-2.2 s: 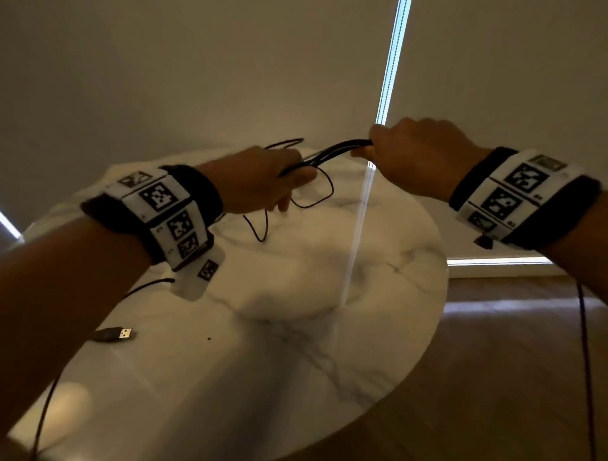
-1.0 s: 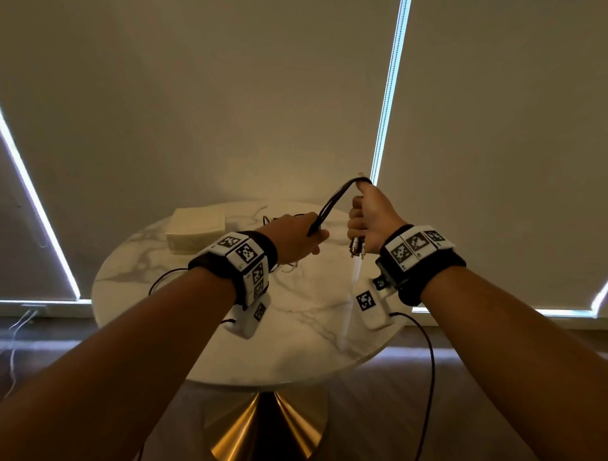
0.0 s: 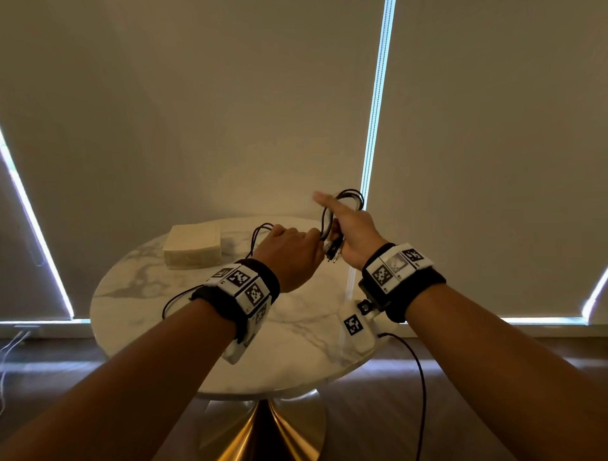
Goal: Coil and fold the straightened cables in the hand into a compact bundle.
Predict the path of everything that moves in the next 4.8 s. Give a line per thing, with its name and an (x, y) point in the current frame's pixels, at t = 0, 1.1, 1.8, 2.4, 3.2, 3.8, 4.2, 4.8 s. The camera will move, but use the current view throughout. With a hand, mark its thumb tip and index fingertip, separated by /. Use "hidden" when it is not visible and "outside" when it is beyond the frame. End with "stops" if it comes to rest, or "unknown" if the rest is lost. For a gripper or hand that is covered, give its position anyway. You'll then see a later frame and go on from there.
bundle of black and white cables: (334, 226) (348, 222) (366, 231) (361, 264) (325, 251) (331, 255) (340, 248) (360, 217)
left hand: (320, 242)/(308, 250) (320, 256)/(307, 266) (317, 275)/(304, 280) (319, 284)/(307, 284) (317, 251)/(303, 257) (311, 262)/(296, 277) (308, 267)/(290, 272) (331, 237)/(327, 257)
right hand: (313, 197)/(329, 215) (350, 197)/(353, 209) (357, 185)/(366, 203) (323, 254)/(357, 269) (327, 275)/(321, 260) (323, 267)/(342, 279) (334, 261)/(361, 265) (355, 213)/(361, 233)

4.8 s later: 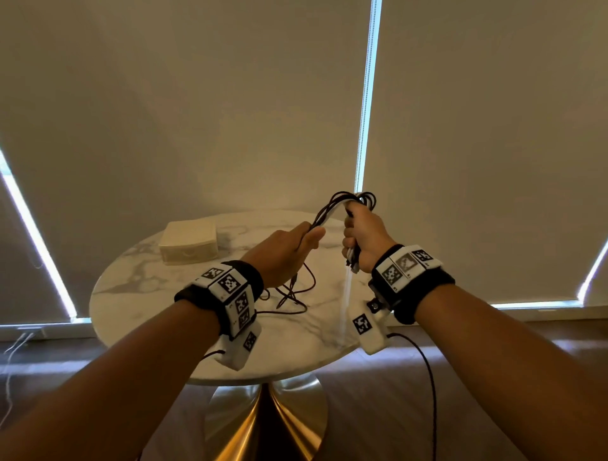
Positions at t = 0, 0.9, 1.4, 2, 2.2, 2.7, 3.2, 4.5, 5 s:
bundle of black and white cables: (349, 204) (340, 232) (332, 238) (348, 217) (359, 207) (361, 206) (351, 209) (326, 244) (339, 233)
left hand: (319, 225)/(317, 245) (314, 222)/(300, 241) (318, 248)/(311, 242) (329, 246)/(309, 252) (323, 246)/(313, 254) (316, 243)/(314, 250) (314, 254)/(305, 253) (314, 258)/(299, 260) (314, 269)/(292, 266)
right hand: (344, 201)/(350, 220) (339, 202)/(337, 228) (339, 196)/(328, 231) (329, 215)/(333, 225) (339, 202)/(345, 207) (339, 186)/(349, 192) (324, 220)/(338, 222) (325, 273)/(335, 246) (335, 251)/(344, 242)

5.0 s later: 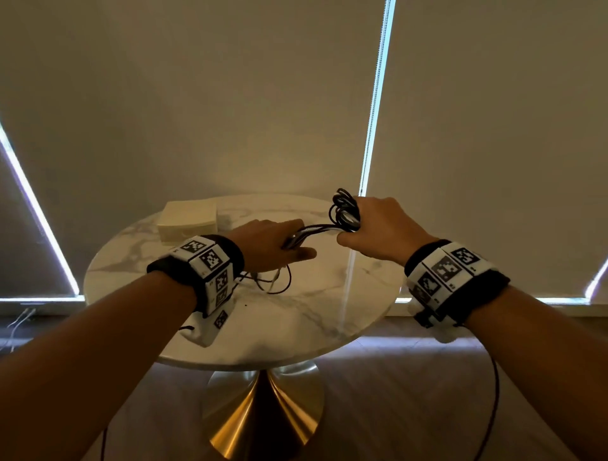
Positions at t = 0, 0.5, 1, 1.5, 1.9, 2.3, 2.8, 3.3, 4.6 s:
bundle of black and white cables: (345, 216) (346, 216) (336, 229) (361, 199) (366, 195) (342, 215) (336, 227) (351, 218) (336, 252)
left hand: (317, 253)/(293, 249) (318, 236)/(296, 241) (315, 210)/(302, 218) (328, 209)/(316, 229) (340, 216)/(332, 237) (318, 207)/(309, 223) (313, 231)/(307, 234) (332, 236)/(318, 244) (311, 244)/(290, 248)
right hand: (340, 235)/(349, 226) (340, 240)/(350, 233) (313, 243)/(329, 242) (339, 191)/(347, 208) (357, 167)/(355, 189) (328, 189)/(326, 210) (318, 192)/(323, 207) (340, 201)/(338, 202) (309, 279)/(327, 265)

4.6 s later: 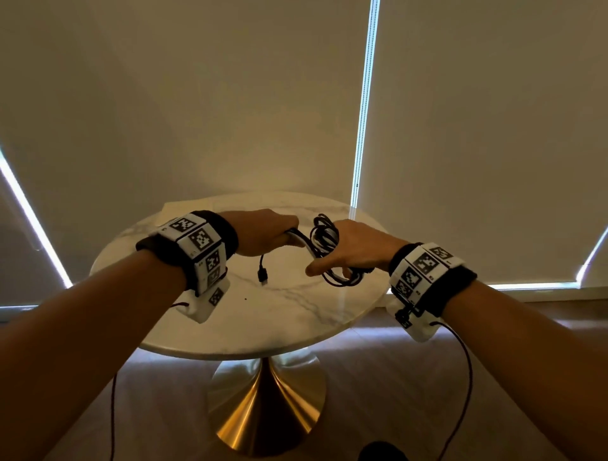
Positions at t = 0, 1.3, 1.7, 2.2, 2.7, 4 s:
bundle of black and white cables: (328, 244) (332, 220) (322, 223) (324, 225) (328, 227) (310, 252)
left hand: (304, 238)/(285, 242) (306, 211)/(299, 219) (289, 200)/(286, 211) (309, 215)/(317, 199) (318, 233)/(309, 217) (303, 271)/(306, 234)
right hand: (303, 270)/(320, 257) (321, 198)/(323, 212) (312, 190)/(312, 218) (328, 183)/(311, 205) (319, 201)/(320, 214) (307, 291)/(304, 276)

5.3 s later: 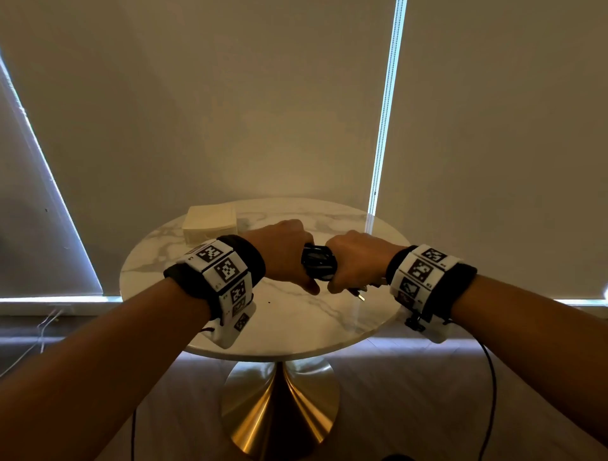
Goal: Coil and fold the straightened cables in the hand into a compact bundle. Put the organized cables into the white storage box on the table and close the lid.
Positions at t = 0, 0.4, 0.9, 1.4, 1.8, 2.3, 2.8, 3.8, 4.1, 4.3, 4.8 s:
bundle of black and white cables: (319, 262) (317, 268) (315, 266) (311, 280) (315, 276) (313, 276) (305, 275) (275, 245) (263, 235) (256, 225) (248, 216)
left hand: (320, 290)/(307, 263) (316, 292)/(308, 276) (308, 282)/(302, 271) (323, 311)/(303, 297) (309, 299)/(302, 289) (301, 284)/(294, 273) (293, 279)/(287, 274) (271, 255)/(267, 245) (259, 249)/(261, 228) (243, 235)/(240, 225) (210, 247)/(209, 242)
right hand: (328, 289)/(327, 273) (331, 283)/(325, 264) (322, 296)/(320, 286) (325, 283)/(315, 274) (329, 296)/(324, 285) (317, 309)/(318, 295) (305, 309)/(309, 292) (285, 255)/(285, 250) (272, 244)/(276, 239) (265, 235)/(270, 232) (246, 224)/(251, 228)

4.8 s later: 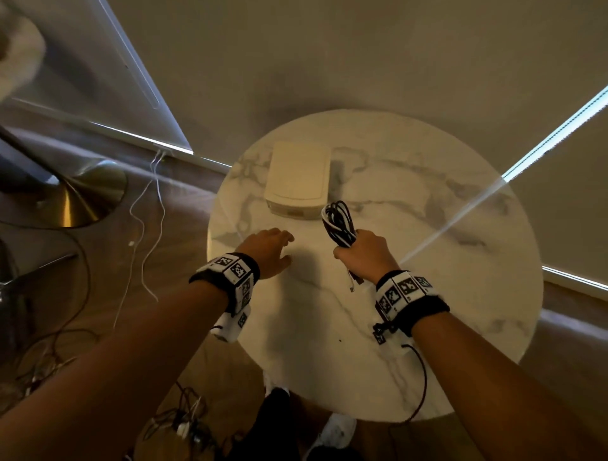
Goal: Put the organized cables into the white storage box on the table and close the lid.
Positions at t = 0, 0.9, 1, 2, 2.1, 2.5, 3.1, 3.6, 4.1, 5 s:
bundle of black and white cables: (342, 233) (331, 231) (330, 230) (331, 232) (328, 229) (300, 233) (301, 236) (299, 235) (298, 239) (302, 241)
white storage box drawer: (295, 212) (298, 208) (298, 210) (306, 251) (305, 251) (293, 254) (299, 253) stops
left hand: (292, 256)/(292, 236) (297, 230)/(298, 211) (299, 231)/(301, 212) (289, 285)/(297, 278) (287, 286)/(297, 278) (272, 271)/(281, 265) (285, 229)/(284, 220) (289, 224)/(288, 221) (285, 231)/(292, 223) (285, 234)/(285, 201)
right hand: (337, 250)/(343, 251) (326, 247)/(330, 245) (325, 247)/(329, 246) (327, 248)/(331, 249) (321, 245)/(325, 244) (298, 245)/(308, 242) (290, 252)/(317, 238) (298, 248)/(318, 231) (299, 244)/(318, 234) (306, 247)/(309, 238)

